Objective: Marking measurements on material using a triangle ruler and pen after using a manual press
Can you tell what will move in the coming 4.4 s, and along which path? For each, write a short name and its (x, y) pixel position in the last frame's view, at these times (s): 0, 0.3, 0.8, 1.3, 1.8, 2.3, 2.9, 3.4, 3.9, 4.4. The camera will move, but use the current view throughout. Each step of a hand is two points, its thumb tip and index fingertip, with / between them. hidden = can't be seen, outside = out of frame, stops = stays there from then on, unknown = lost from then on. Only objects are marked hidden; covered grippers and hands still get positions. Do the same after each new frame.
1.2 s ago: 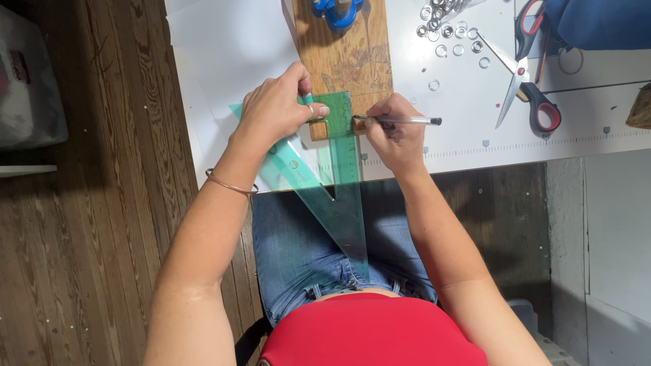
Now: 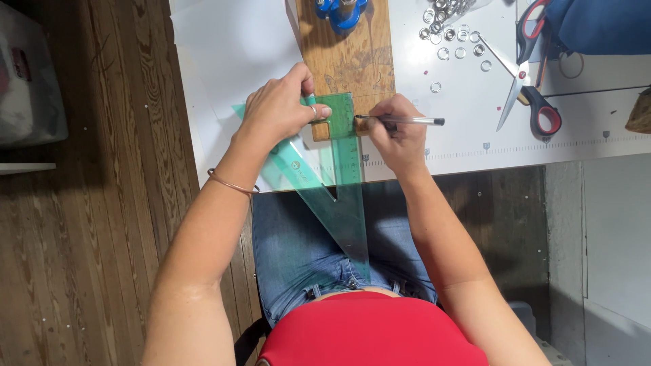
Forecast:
green transparent triangle ruler: (343, 167) (343, 167) (344, 168) (302, 163) (495, 140) (506, 90) stops
clear ballpoint pen with black end: (401, 120) (400, 121) (432, 116) (453, 131) (530, 193) (510, 119) (404, 114) (403, 114) (412, 99) (398, 97)
left hand: (326, 112)/(304, 95) (326, 113)/(304, 95) (327, 112)/(304, 95) (259, 122)/(231, 113) (345, 155)/(336, 131) (335, 142)/(335, 131) (331, 138)/(340, 131) (329, 136)/(340, 130) stops
right hand: (374, 117)/(376, 117) (374, 117)/(374, 118) (402, 110)/(406, 108) (437, 102)/(423, 102) (499, 172)/(518, 173) (482, 119)/(482, 94) (375, 112)/(384, 113) (373, 110)/(382, 113) (385, 96)/(389, 99) (370, 95)/(371, 98)

